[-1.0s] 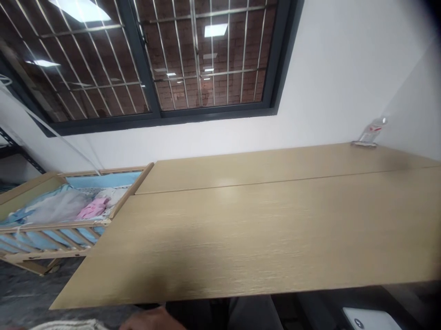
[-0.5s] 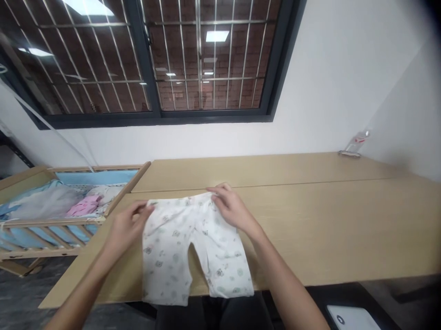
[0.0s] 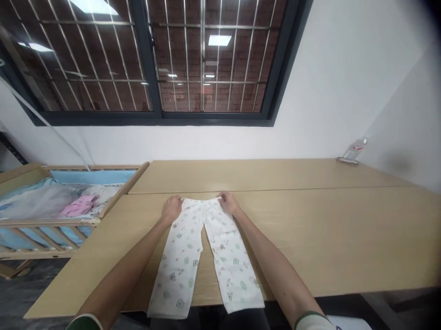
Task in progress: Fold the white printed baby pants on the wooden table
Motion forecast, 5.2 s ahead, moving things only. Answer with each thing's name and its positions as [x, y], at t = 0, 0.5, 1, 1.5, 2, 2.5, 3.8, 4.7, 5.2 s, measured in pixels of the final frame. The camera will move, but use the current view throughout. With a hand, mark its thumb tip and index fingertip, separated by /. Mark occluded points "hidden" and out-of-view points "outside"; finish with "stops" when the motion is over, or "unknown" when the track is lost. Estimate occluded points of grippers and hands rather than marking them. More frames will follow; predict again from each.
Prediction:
white printed baby pants: [202, 241] [202, 233] [200, 233] [200, 234] [183, 237] [182, 242] [194, 239] [198, 241] [202, 247]
left hand: [182, 199]/[182, 202] [186, 195]/[184, 194] [259, 282]/[250, 273] [238, 266]/[238, 282] [177, 274]/[177, 301] [153, 284]/[150, 291] [198, 300]/[201, 281] [183, 300]/[192, 291] [184, 284]/[189, 281]

